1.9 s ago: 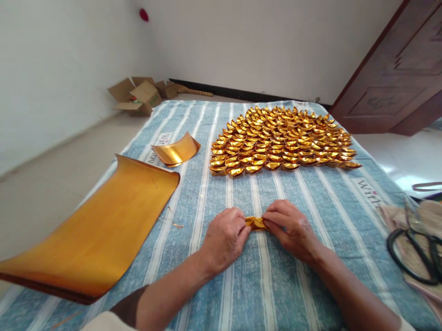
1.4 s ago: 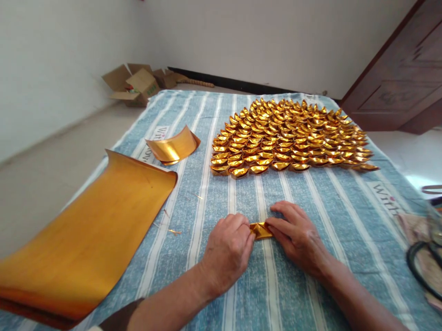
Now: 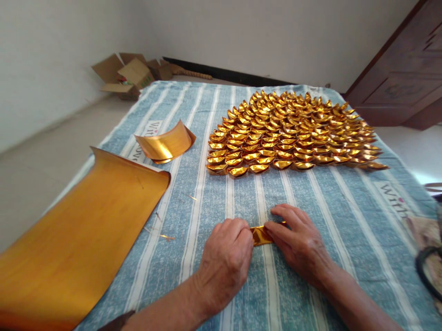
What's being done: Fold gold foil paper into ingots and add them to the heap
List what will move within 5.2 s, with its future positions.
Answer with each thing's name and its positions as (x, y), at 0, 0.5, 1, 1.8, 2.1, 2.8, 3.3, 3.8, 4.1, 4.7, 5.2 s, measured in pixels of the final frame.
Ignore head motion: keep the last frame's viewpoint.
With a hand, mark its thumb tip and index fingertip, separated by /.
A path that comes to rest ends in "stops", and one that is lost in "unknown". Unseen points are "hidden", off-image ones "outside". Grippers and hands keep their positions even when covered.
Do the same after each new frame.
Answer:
left hand: (250, 237)/(251, 247) (254, 241)/(260, 236) (253, 240)/(257, 239) (250, 239)/(259, 238) (249, 239)/(256, 239) (258, 242)/(257, 241) (251, 240)/(257, 240) (244, 245)/(258, 248) (235, 247)/(256, 253) (233, 248)/(251, 253) (242, 240)/(251, 241)
right hand: (274, 228)/(266, 230) (272, 228)/(265, 228) (273, 230)/(267, 232) (269, 236)/(266, 231) (275, 235)/(265, 230) (268, 240)/(264, 232) (270, 234)/(266, 232) (273, 237)/(265, 231) (274, 233)/(264, 231) (269, 242)/(264, 232) (270, 238)/(263, 233)

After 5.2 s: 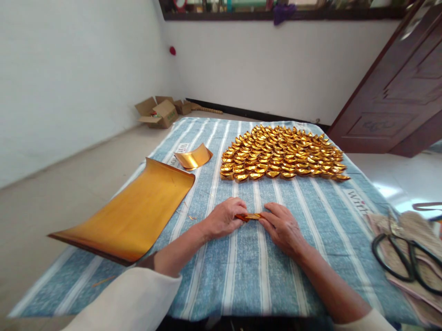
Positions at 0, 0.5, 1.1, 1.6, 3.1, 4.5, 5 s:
small folded gold foil piece: (251, 217) (252, 212) (251, 214) (249, 218) (252, 222) (248, 226) (247, 223)
left hand: (242, 221)/(248, 222) (245, 211)/(253, 214) (243, 212)/(249, 210) (243, 219)/(249, 219) (246, 218)/(246, 203) (243, 223)/(243, 225) (247, 227)/(245, 226)
right hand: (262, 219)/(258, 219) (265, 209)/(262, 216) (254, 225)/(257, 225) (255, 232)/(252, 229) (259, 221)/(259, 217) (262, 240)/(250, 244) (257, 232)/(255, 238)

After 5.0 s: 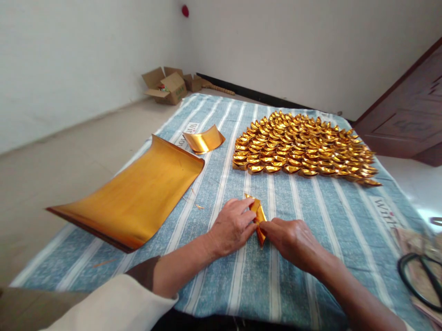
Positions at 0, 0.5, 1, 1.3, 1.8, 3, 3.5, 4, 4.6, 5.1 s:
left hand: (258, 224)/(256, 222) (259, 224)/(256, 220) (259, 228)/(257, 219) (258, 229)/(257, 218) (259, 227)/(256, 219) (256, 216)/(256, 213) (257, 214)/(256, 212) (256, 211)/(258, 211) stops
right hand: (269, 230)/(266, 236) (267, 230)/(270, 239) (262, 228)/(264, 236) (261, 227)/(265, 234) (261, 223)/(266, 235) (261, 221)/(264, 230) (262, 220)/(265, 229) stops

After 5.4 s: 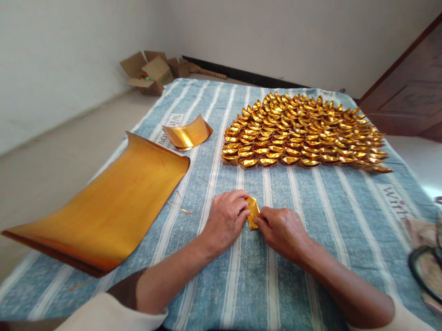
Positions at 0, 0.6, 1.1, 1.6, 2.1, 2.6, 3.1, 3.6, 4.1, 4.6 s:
small folded gold foil piece: (253, 213) (253, 213) (253, 213) (251, 212) (251, 211) (249, 206) (244, 212) (245, 206) (246, 204) (244, 202)
left hand: (249, 210)/(251, 214) (250, 209)/(250, 214) (249, 208)/(250, 214) (249, 209)/(250, 214) (247, 210)/(249, 211) (238, 197)/(238, 195) (246, 203)/(249, 207) (248, 202)/(252, 207) (249, 203)/(254, 207) (251, 209)/(253, 207)
right hand: (257, 217)/(263, 227) (259, 221)/(264, 228) (254, 223)/(261, 225) (251, 225)/(259, 224) (252, 223)/(259, 222) (253, 222)/(259, 229) (252, 229)/(255, 239) (250, 214)/(256, 225) (250, 212)/(256, 222) (247, 215)/(256, 219)

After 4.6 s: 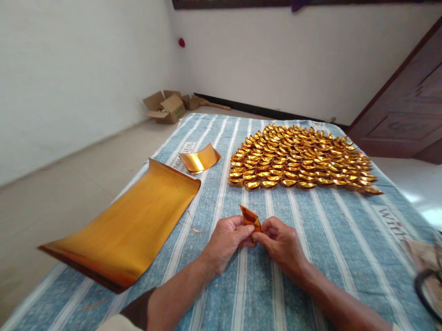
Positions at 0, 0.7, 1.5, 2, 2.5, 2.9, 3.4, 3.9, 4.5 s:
small folded gold foil piece: (251, 221) (248, 222) (261, 236) (258, 239) (256, 240) (254, 243) (253, 238) (252, 234) (251, 230)
left hand: (258, 227)/(260, 225) (256, 224)/(257, 222) (254, 232)/(265, 224) (255, 236)/(261, 230) (254, 237)/(259, 231) (252, 241)/(261, 238) (251, 238)/(255, 221) (251, 239)/(256, 222) (248, 239)/(256, 217)
right hand: (254, 234)/(263, 238) (257, 234)/(262, 241) (267, 233)/(259, 234) (260, 237)/(258, 240) (259, 246)/(257, 249) (257, 247)/(255, 248) (258, 248)/(253, 247) (258, 242)/(255, 244) (255, 233)/(255, 240)

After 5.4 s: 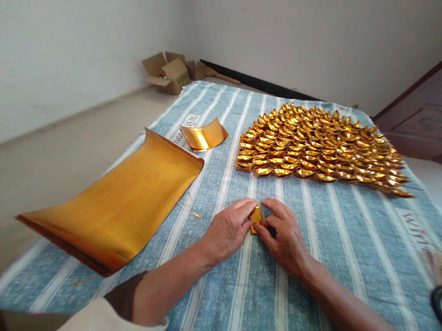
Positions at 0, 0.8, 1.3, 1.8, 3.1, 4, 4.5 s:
left hand: (251, 220)/(263, 208) (248, 221)/(263, 209) (246, 218)/(258, 208) (247, 213)/(251, 216) (261, 215)/(262, 208) (261, 214)/(263, 211) (257, 211)/(257, 209)
right hand: (259, 224)/(259, 230) (254, 226)/(256, 225) (253, 228)/(259, 230) (253, 234)/(255, 235) (265, 214)/(267, 227) (260, 221)/(263, 232) (260, 224)/(264, 219)

